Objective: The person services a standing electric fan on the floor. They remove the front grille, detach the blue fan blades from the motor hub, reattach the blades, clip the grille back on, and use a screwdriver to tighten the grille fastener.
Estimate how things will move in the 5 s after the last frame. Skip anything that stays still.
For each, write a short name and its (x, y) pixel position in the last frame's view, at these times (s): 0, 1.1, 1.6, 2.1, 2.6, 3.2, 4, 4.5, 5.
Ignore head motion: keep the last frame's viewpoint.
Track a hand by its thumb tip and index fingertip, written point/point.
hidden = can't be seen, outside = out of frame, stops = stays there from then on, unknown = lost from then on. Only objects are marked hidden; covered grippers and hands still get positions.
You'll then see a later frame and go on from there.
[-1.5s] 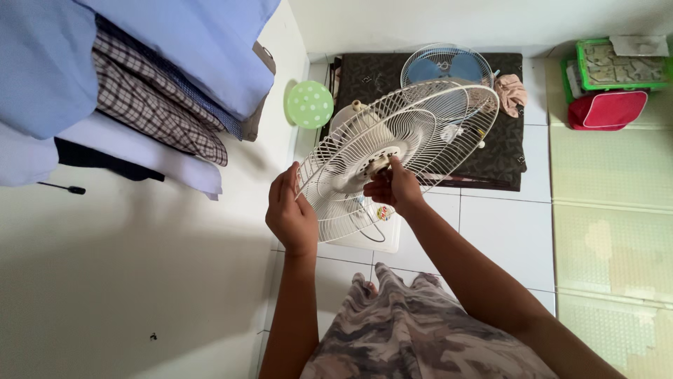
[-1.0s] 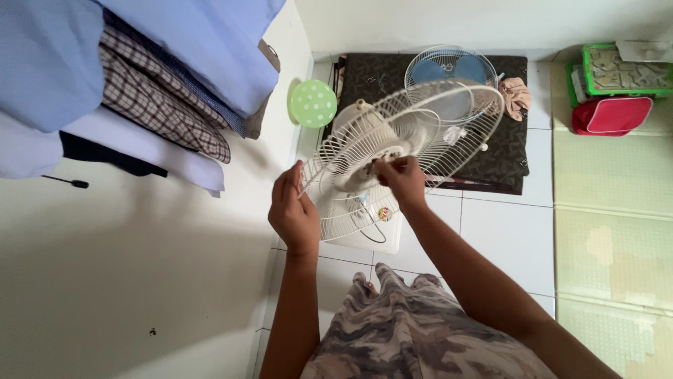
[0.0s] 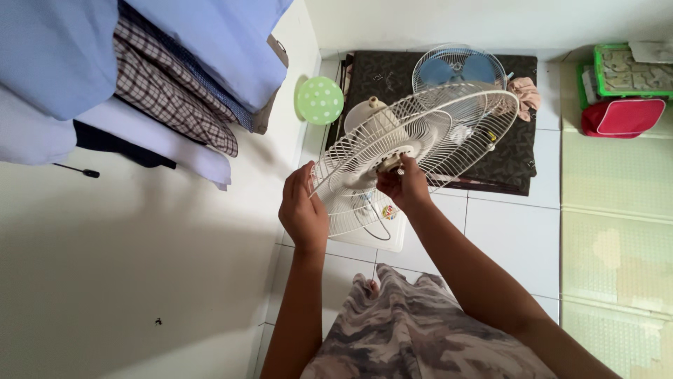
left hand: (308, 178)/(310, 163) (309, 185)/(311, 168) (307, 192)/(307, 177) (305, 195)/(307, 177) (306, 202)/(305, 180) (313, 208)/(309, 188) (315, 209)/(309, 187) (312, 213)/(303, 195) (311, 215)/(304, 196)
right hand: (399, 144)/(386, 151) (384, 153)/(404, 152) (397, 155)/(396, 163) (400, 152)/(385, 159) (401, 146)/(385, 157) (389, 174)/(397, 176) (393, 173)/(397, 175) stops

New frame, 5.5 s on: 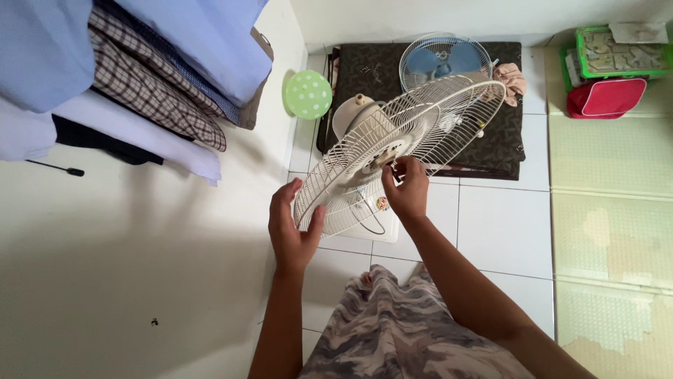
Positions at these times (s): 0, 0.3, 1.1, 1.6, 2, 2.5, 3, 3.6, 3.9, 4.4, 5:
white standing fan with rear grille: (383, 148) (382, 149) (383, 150) (382, 147) (381, 144) (329, 242) stops
left hand: (318, 206)/(297, 184) (309, 200)/(301, 177) (310, 201)/(303, 179) (312, 202)/(305, 179) (313, 201)/(305, 177) (328, 205)/(298, 178) (408, 223)/(388, 202) (530, 187)/(528, 176) (536, 136)/(531, 131) (501, 94)/(498, 93) (456, 100)/(456, 98)
right hand: (382, 159)/(393, 158) (383, 146)/(393, 147) (386, 150)/(398, 148) (386, 157)/(392, 157) (384, 159)/(389, 156) (382, 162)/(392, 157) (427, 178)/(433, 172) (545, 172)/(543, 172) (557, 127)/(556, 127) (517, 79)/(516, 82) (468, 123)/(467, 111)

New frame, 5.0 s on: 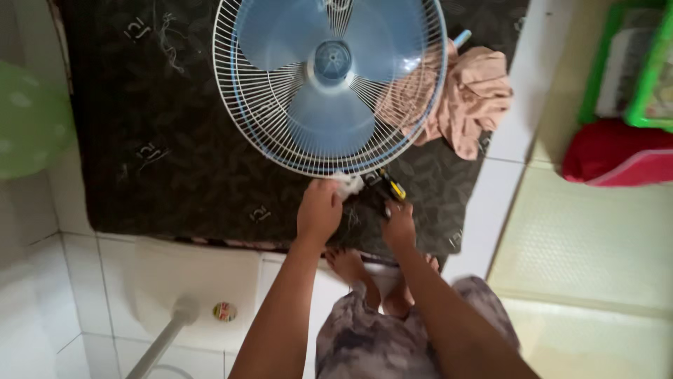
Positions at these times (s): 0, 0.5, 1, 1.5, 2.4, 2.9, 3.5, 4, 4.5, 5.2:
blue fan blades: (332, 61) (332, 61) (332, 61) (337, 88) outside outside outside outside outside outside
left hand: (345, 178)/(346, 169) (329, 101)/(264, 89) (359, 72)/(308, 30) (361, 81)/(323, 42) outside outside outside outside outside outside
right hand: (372, 204)/(377, 173) (374, 171)/(372, 181) (379, 124)/(388, 114) (357, 146)/(357, 141) outside/(614, 378) outside outside outside outside outside

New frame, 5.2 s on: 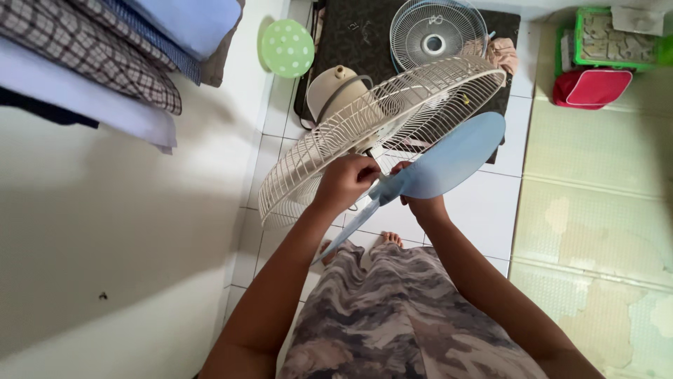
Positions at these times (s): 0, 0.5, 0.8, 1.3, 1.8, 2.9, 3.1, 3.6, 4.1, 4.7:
blue fan blades: (390, 188) (393, 186) (391, 186) (389, 183) (381, 183) (383, 179) (380, 174) (378, 172) (377, 169) (374, 167)
left hand: (378, 176)/(376, 171) (377, 180)/(378, 173) (375, 179)/(375, 170) (373, 175)/(373, 168) (335, 191)/(341, 191) (310, 160)/(312, 99) (308, 165)/(316, 115) (311, 167)/(315, 117) (312, 172)/(318, 122) (318, 176)/(324, 126)
right hand: (397, 174)/(393, 164) (399, 175)/(392, 168) (398, 175)/(395, 167) (393, 174)/(392, 165) (400, 167)/(392, 166) (397, 165)/(394, 154) (388, 165)/(392, 151) (381, 164)/(409, 155) (380, 167)/(381, 169) (382, 167)/(382, 165)

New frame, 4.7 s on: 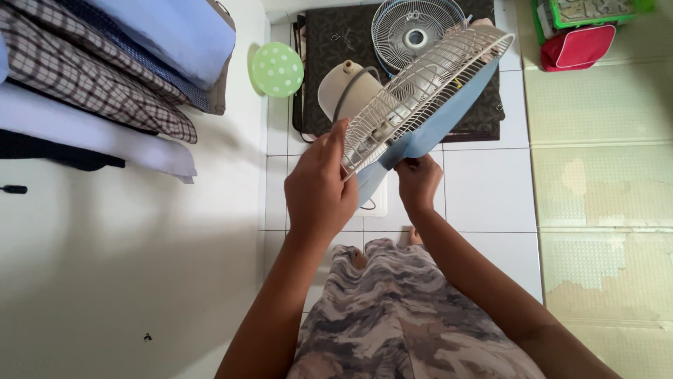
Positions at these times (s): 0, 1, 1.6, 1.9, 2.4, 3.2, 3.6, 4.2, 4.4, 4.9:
blue fan blades: (393, 154) (402, 142) stops
left hand: (344, 170)/(343, 118) (371, 171)/(355, 171) (375, 174)/(357, 176) (374, 174)/(356, 174) (373, 172)/(359, 171) (370, 169)/(356, 172) (369, 169)/(359, 166) (370, 170)/(361, 167) stops
right hand: (397, 156)/(398, 154) (400, 157)/(422, 150) (406, 150)/(411, 139) (398, 156)/(417, 147) (414, 136)/(397, 151) (414, 151)/(413, 146) (417, 153)/(410, 154) (416, 152)/(404, 151) (415, 155)/(406, 144) (412, 155)/(404, 146)

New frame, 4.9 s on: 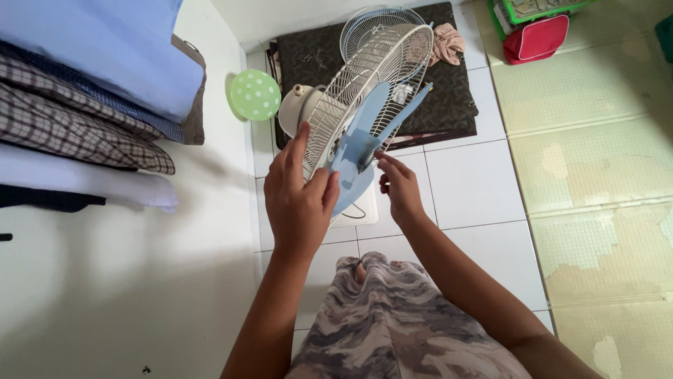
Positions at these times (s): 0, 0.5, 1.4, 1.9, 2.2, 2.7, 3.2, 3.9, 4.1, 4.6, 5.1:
left hand: (334, 178)/(323, 180) (333, 178)/(322, 182) (331, 180)/(320, 182) (338, 177)/(329, 176) (340, 178)/(329, 177) (340, 176)/(331, 176) (368, 199)/(342, 174) (502, 146)/(499, 139) (494, 116)/(490, 111) (467, 60)/(462, 66) (411, 69)/(411, 77)
right hand: (381, 159)/(374, 151) (378, 162)/(372, 150) (376, 158)/(371, 152) (368, 141)/(362, 145) (364, 147)/(365, 143) (362, 149)/(366, 142) (363, 157)/(365, 151) (506, 130)/(499, 132) (505, 97)/(498, 99) (473, 43)/(471, 48) (419, 74)/(422, 71)

